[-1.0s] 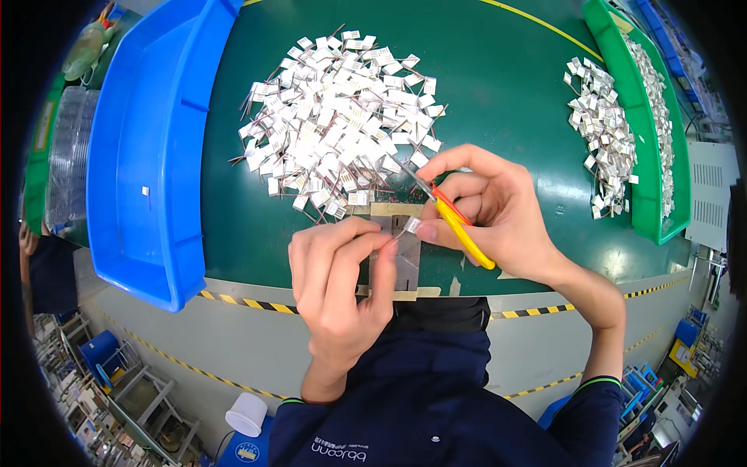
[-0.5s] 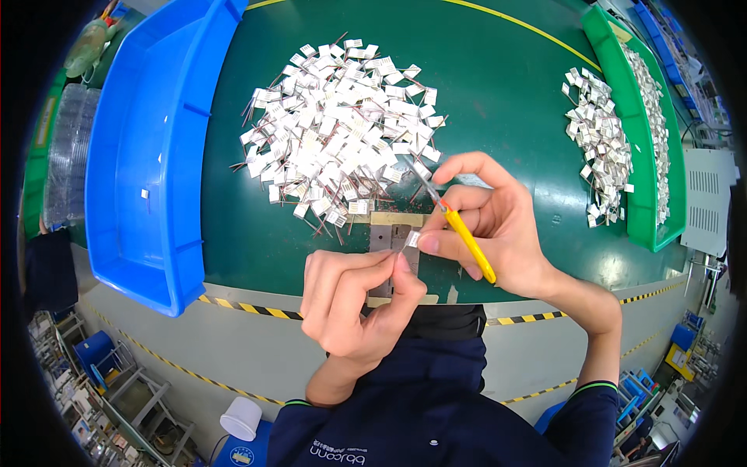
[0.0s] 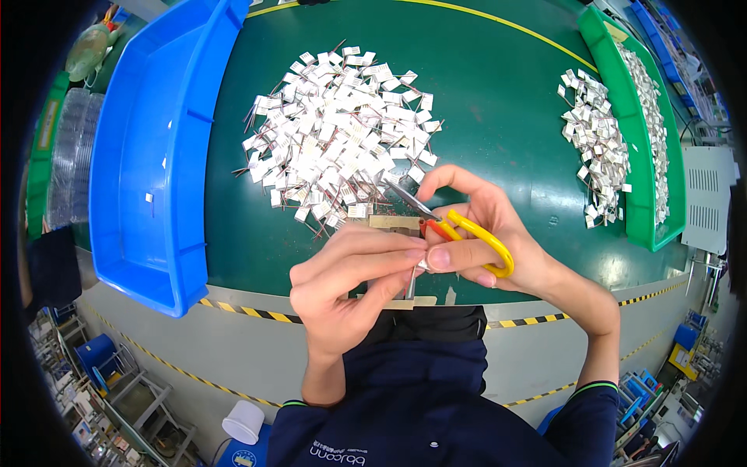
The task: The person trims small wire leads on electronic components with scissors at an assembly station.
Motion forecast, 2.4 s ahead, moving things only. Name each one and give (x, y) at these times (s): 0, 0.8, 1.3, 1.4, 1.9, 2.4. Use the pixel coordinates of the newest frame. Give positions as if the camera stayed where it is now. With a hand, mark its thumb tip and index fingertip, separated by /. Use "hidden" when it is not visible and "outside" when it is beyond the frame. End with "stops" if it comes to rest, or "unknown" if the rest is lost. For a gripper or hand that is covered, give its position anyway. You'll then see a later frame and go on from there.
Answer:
scissors with yellow and red handles: (444, 226) (457, 226) (454, 242) (455, 244) (465, 258) (463, 262)
small white component with wire leads: (423, 264) hidden hidden hidden (414, 280) (413, 282)
left hand: (406, 264)/(406, 244) (410, 237)/(407, 227) (413, 240)/(410, 233) (412, 241)/(409, 235) (406, 255)/(396, 263) (406, 262)/(392, 266)
right hand: (435, 260)/(426, 198) (433, 245)/(460, 169) (442, 257)/(459, 185) (442, 256)/(456, 186) (465, 268)/(440, 242) (465, 271)/(440, 253)

